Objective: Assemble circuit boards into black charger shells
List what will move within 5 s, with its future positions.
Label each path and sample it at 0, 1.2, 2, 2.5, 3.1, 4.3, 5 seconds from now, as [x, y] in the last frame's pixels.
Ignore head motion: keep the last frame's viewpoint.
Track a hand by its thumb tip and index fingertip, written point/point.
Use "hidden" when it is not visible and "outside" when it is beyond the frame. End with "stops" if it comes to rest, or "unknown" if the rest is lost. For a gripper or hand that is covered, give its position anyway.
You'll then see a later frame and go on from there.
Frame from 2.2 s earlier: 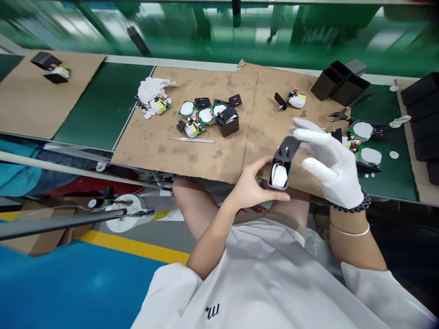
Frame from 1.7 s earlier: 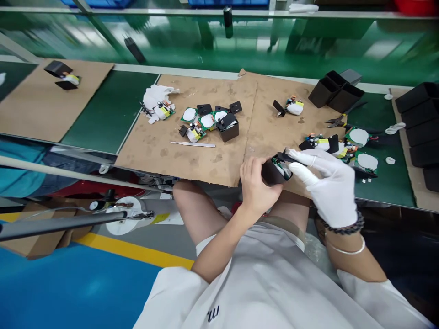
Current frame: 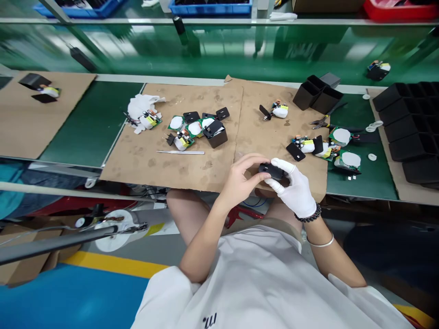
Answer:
black charger shell: [272, 172] [274, 169] [274, 166] [270, 170] [288, 157] hidden outside
circuit board with black plug cap: [378, 69] [378, 69] [378, 69] [378, 69] [378, 69] [378, 69] [306, 21]
left hand: [273, 174]/[271, 165] [273, 175]/[270, 165] [259, 169]/[255, 148] [256, 159]/[252, 159] [263, 168]/[266, 168] [265, 175]/[269, 168] [263, 172]/[267, 169]
right hand: [265, 178]/[268, 161] [266, 180]/[267, 162] [271, 173]/[269, 167] [270, 173]/[273, 166] [305, 151]/[281, 156] [271, 57]/[275, 49] [295, 67]/[293, 47]

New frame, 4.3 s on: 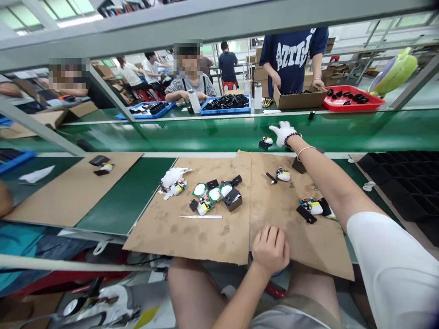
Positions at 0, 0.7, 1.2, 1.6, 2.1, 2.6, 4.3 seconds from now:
black charger shell: hidden hidden [313, 144] [317, 149] [275, 222] [262, 227] [269, 269]
circuit board with black plug cap: [265, 143] [291, 134] [299, 136] [308, 138] [269, 208] [279, 211] [323, 273]
left hand: [282, 240]/[284, 232] [280, 237]/[283, 233] [280, 238]/[282, 234] [283, 235]/[282, 225] [278, 229]/[267, 211] [264, 236]/[258, 216] [281, 288]/[257, 247]
right hand: [270, 139]/[272, 133] [289, 147]/[285, 136] [311, 156]/[311, 143] [307, 163]/[308, 150] [267, 225]/[266, 219] [289, 209]/[274, 204] [334, 305]/[343, 250]

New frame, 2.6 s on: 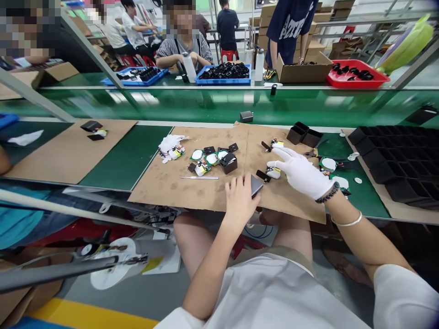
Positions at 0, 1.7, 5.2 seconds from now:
black charger shell: [254, 186] [250, 203] [252, 191]
circuit board with black plug cap: [270, 174] [296, 185] [267, 198]
left hand: [254, 193]/[250, 177] [264, 212]/[247, 180] [258, 203]/[257, 186]
right hand: [278, 171]/[266, 168] [301, 204]/[314, 168] [249, 221]/[259, 193]

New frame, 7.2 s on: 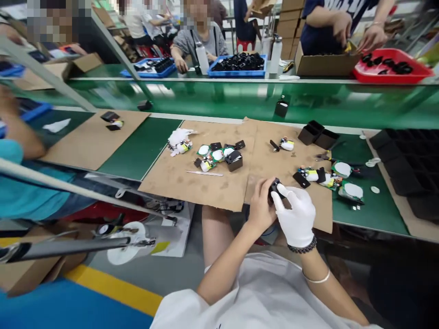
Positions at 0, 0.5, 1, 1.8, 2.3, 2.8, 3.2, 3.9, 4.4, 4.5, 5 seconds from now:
black charger shell: [274, 190] [274, 187] [276, 188] [283, 184] [281, 188] [282, 186] [283, 187] [293, 205] [291, 129] [290, 103] [288, 111]
left hand: [279, 197]/[276, 178] [283, 196]/[270, 174] [280, 194]/[272, 179] [275, 195]/[265, 174] [268, 178]/[270, 174] [269, 175]/[273, 173] [261, 174]/[262, 174] [306, 220]/[287, 186] [263, 188]/[262, 184] [259, 186]/[260, 193] [257, 189]/[258, 200]
right hand: [275, 191]/[278, 187] [277, 188]/[277, 185] [276, 186]/[276, 186] [281, 192]/[281, 185] [282, 195]/[280, 190] [281, 185]/[282, 182] [280, 189]/[281, 185] [299, 197]/[288, 193] [289, 126]/[298, 120] [289, 107]/[298, 98] [288, 108]/[294, 100]

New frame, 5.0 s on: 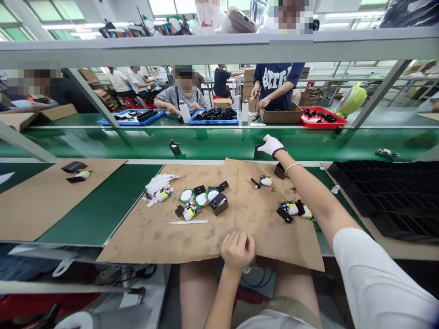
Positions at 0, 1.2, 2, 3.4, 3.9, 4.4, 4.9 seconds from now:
black charger shell: [259, 152] [189, 176] stops
black charger shell: hidden [260, 224] [230, 257] [231, 231] stops
circuit board with black plug cap: [264, 182] [264, 182] [262, 183] [261, 203] [257, 206] [256, 202] [270, 193]
left hand: [243, 232]/[246, 246] [276, 239]/[253, 204] [255, 264]/[229, 242] [246, 231]/[228, 218] stops
right hand: [260, 150]/[263, 143] [268, 215]/[258, 209] [261, 185]/[258, 178] [255, 201]/[260, 203] [253, 201]/[261, 201] [261, 207]/[254, 200] [267, 201]/[263, 194]

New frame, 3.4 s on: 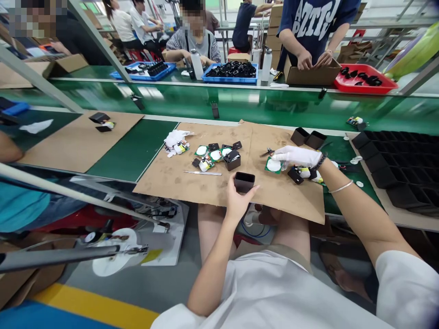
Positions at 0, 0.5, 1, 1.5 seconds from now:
circuit board with black plug cap: [274, 164] [269, 166] [269, 162] [285, 156]
right hand: [269, 161]/[273, 165] [266, 161]/[274, 163] [274, 166]/[268, 161] [280, 163]/[276, 158]

